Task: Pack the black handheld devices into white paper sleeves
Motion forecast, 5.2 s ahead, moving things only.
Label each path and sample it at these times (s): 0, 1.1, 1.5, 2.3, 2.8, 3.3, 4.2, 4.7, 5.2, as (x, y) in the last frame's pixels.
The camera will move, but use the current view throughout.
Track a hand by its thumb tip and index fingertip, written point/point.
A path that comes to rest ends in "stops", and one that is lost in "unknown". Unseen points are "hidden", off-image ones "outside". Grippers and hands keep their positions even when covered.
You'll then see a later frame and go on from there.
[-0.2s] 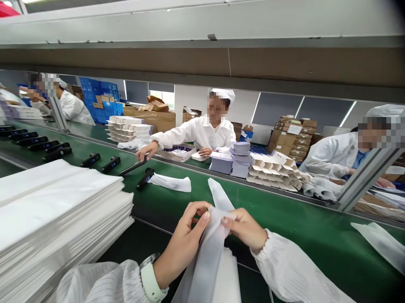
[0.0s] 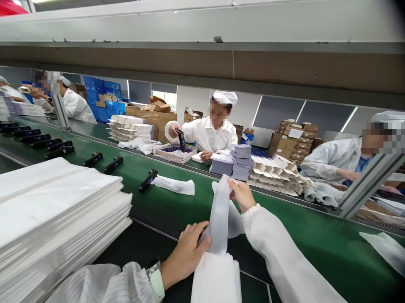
black handheld device: (148, 180) (148, 180) (148, 180) (214, 209) hidden hidden hidden hidden hidden
white paper sleeve: (219, 215) (328, 248) stops
white paper sleeve: hidden (214, 286) (206, 284) (207, 267) (217, 263) (214, 243) (228, 211) stops
white paper sleeve: hidden hidden hidden hidden hidden hidden (216, 273) (218, 280) (208, 280)
left hand: (211, 235)/(214, 225) (214, 258)/(219, 243) (215, 256)/(207, 267) (218, 255)/(214, 258) (210, 237)/(206, 246) (204, 227)/(204, 214) (211, 257)/(218, 244) (211, 257)/(218, 240) (217, 258)/(211, 263)
right hand: (229, 179)/(224, 185) (228, 251)/(227, 258) (227, 251)/(226, 251) (221, 216)/(229, 191) (222, 253)/(215, 252) (225, 209)/(227, 219) (221, 218)/(222, 220) (232, 260)/(229, 252) (225, 268)/(225, 266)

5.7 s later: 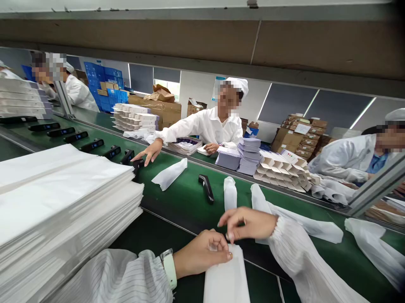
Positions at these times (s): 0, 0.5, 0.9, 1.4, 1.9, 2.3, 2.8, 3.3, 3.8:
black handheld device: (206, 188) (215, 184) (243, 216) hidden hidden hidden hidden hidden hidden
white paper sleeve: (225, 276) (231, 276) (235, 285) (240, 282) (250, 209) (404, 259) stops
white paper sleeve: hidden hidden hidden hidden (229, 281) (228, 283) (227, 279) (228, 281) (226, 273)
left hand: (234, 257)/(228, 260) (233, 276)/(226, 273) (236, 274)/(225, 269) (241, 229)/(230, 242) (229, 240)/(227, 240) (223, 248)/(217, 245) (221, 237)/(221, 237) (229, 258)/(230, 249) (231, 258)/(224, 256)
right hand: (230, 237)/(230, 242) (214, 187)/(217, 179) (243, 210)/(248, 188) (247, 273)/(236, 270) (255, 179)/(252, 182) (227, 235)/(225, 223) (225, 249)/(227, 240) (234, 257)/(232, 256) (217, 205)/(214, 208)

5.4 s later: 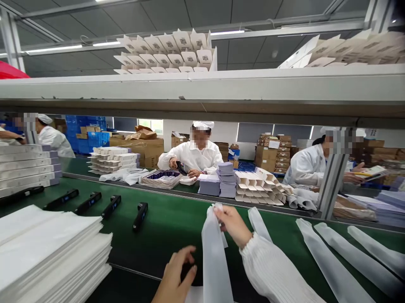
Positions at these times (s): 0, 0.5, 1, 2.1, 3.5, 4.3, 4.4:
black handheld device: (140, 216) (140, 216) (151, 217) (185, 241) hidden hidden hidden
black handheld device: (111, 207) (111, 207) (111, 207) (111, 207) (111, 207) (178, 214) (181, 213)
white paper sleeve: (215, 254) (212, 240) (268, 257) stops
white paper sleeve: hidden (204, 297) hidden outside (240, 232) (258, 244) (258, 244)
left hand: (198, 261)/(200, 253) (196, 301)/(196, 292) (195, 284)/(207, 271) (206, 285)/(196, 288) (202, 284)/(198, 275) (194, 279)/(191, 298) (194, 276)/(193, 292)
right hand: (213, 209)/(213, 220) (208, 206)/(208, 204) (146, 231)/(153, 227) (199, 246)/(211, 211) (240, 197)/(240, 201) (191, 213)/(193, 204) (198, 212)/(203, 197)

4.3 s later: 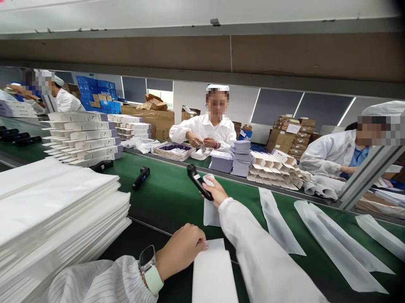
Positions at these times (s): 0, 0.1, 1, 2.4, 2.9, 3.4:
black handheld device: (199, 182) (212, 178) hidden hidden hidden hidden
black handheld device: (141, 178) (141, 178) (141, 178) (183, 180) (218, 203) hidden
white paper sleeve: (213, 271) (214, 271) (213, 260) (245, 206) stops
white paper sleeve: hidden hidden hidden (209, 254) (214, 252) (205, 243)
left hand: (207, 242)/(203, 256) (207, 239)/(206, 251) (212, 216)/(208, 226) (207, 246)/(206, 252) (210, 240)/(206, 248) (210, 217)/(204, 228)
right hand: (204, 184)/(206, 176) (213, 184)/(218, 170) (217, 251)/(211, 253) (185, 188)/(185, 183) (221, 195)/(226, 178) (216, 233)/(209, 237)

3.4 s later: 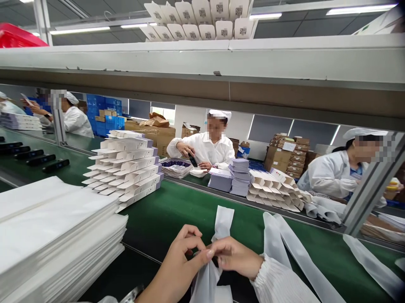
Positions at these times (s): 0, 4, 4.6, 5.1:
white paper sleeve: (205, 278) outside stops
left hand: (210, 246)/(204, 258) (227, 302)/(219, 294) outside outside
right hand: (217, 265)/(209, 270) (274, 265)/(252, 245) outside/(221, 259) outside/(219, 271)

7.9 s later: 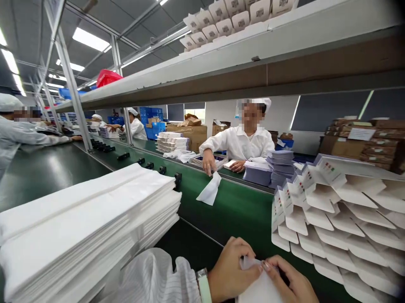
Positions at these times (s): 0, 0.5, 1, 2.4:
black handheld device: (178, 181) (178, 181) (178, 181) (209, 192)
white paper sleeve: (258, 282) (258, 292) (258, 293) hidden
left hand: (259, 268)/(255, 268) (262, 269)/(247, 273) (261, 262)/(246, 272) (269, 289)/(266, 277)

